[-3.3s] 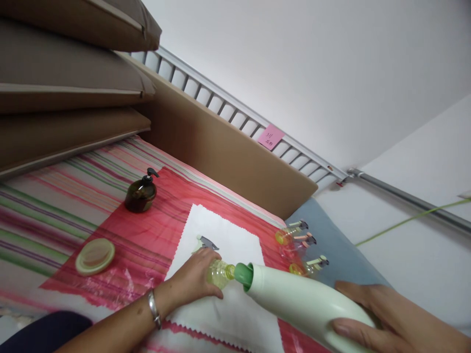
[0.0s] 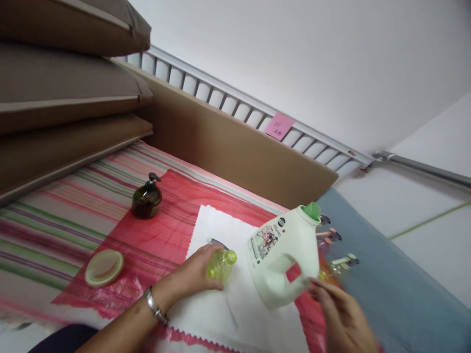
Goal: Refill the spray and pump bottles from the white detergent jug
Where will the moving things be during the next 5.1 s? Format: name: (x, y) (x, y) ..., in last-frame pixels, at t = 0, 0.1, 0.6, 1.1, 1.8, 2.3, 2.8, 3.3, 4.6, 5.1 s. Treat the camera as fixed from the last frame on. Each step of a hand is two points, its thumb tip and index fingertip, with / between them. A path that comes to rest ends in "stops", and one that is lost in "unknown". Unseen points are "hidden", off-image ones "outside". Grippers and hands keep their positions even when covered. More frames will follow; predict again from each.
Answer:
grey and green trigger spray head: (216, 243) (216, 243) (216, 244) (280, 229) (310, 248) (300, 256) (242, 259) (243, 260) (240, 252) (237, 251)
right hand: (312, 286)/(310, 281) (265, 274)/(264, 275) (226, 243)/(226, 252) (275, 238)/(281, 242) (293, 245)/(302, 237) (286, 258)/(294, 245) (236, 265)/(238, 252) (235, 266)/(238, 248) (236, 256)/(239, 244) (233, 259)/(236, 252)

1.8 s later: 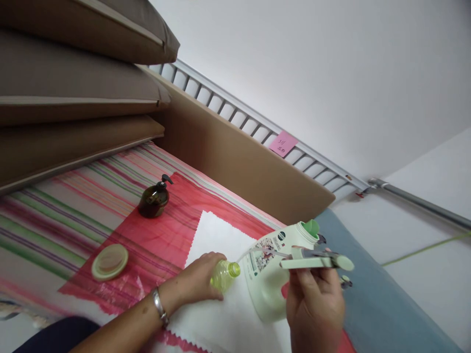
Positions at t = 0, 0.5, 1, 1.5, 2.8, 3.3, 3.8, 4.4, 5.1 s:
grey and green trigger spray head: (316, 260) (306, 267) (247, 266) (246, 267) (244, 259) (241, 257) (241, 256) (241, 258) (242, 253)
right hand: (299, 256)/(306, 250) (290, 268)/(297, 257) (239, 272)/(241, 259) (237, 273)/(240, 256) (239, 262)/(241, 252) (236, 265)/(239, 259) (236, 263)/(237, 259) (236, 268)/(240, 264) (235, 267)/(238, 249)

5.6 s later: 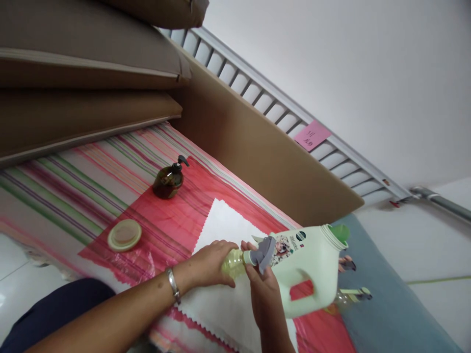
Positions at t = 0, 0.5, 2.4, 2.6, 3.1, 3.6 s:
yellow spray bottle: (233, 264) (232, 264) (234, 268) (232, 259) (241, 284) outside
grey and green trigger spray head: (263, 253) (261, 257) (252, 256) (256, 243) (265, 247) (274, 285)
left hand: (233, 290)/(240, 251) (233, 290)/(240, 251) (231, 293)/(242, 257) (234, 281)/(238, 245) (256, 316)/(257, 265) (320, 352)/(297, 313)
right hand: (248, 259)/(249, 245) (246, 259)/(249, 246) (250, 269)/(248, 262) (261, 243)/(258, 227) (227, 310)/(251, 270) outside/(264, 298)

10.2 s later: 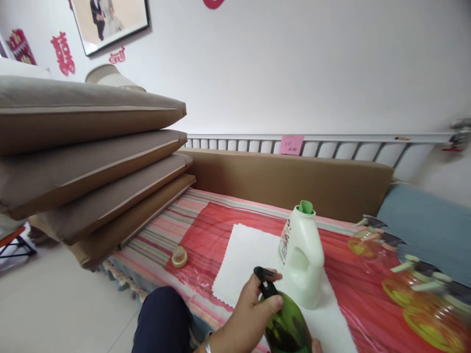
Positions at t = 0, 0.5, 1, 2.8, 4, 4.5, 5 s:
white detergent jug: (300, 257) (300, 257) (300, 257) (300, 257) (335, 292) (332, 314) (327, 310)
dark green pump bottle: (286, 326) (288, 327) (284, 332) (251, 282) (253, 283) stops
left hand: (283, 300)/(279, 278) (285, 304)/(280, 280) (278, 296)/(269, 275) (248, 285)/(247, 264) (253, 289)/(250, 266) (254, 291)/(251, 266) (255, 292)/(253, 267)

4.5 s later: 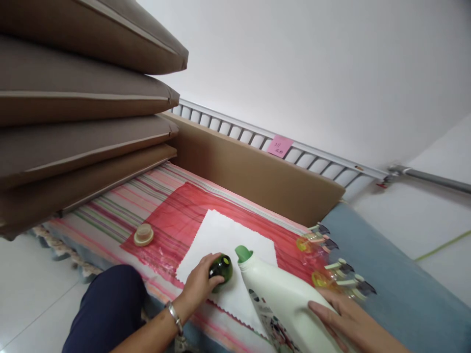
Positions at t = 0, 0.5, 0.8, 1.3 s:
white detergent jug: (288, 306) (285, 302) (289, 299) (292, 297)
right hand: (307, 298)/(310, 314) (294, 296)/(298, 306) (293, 292)/(305, 303) (291, 289)/(300, 294)

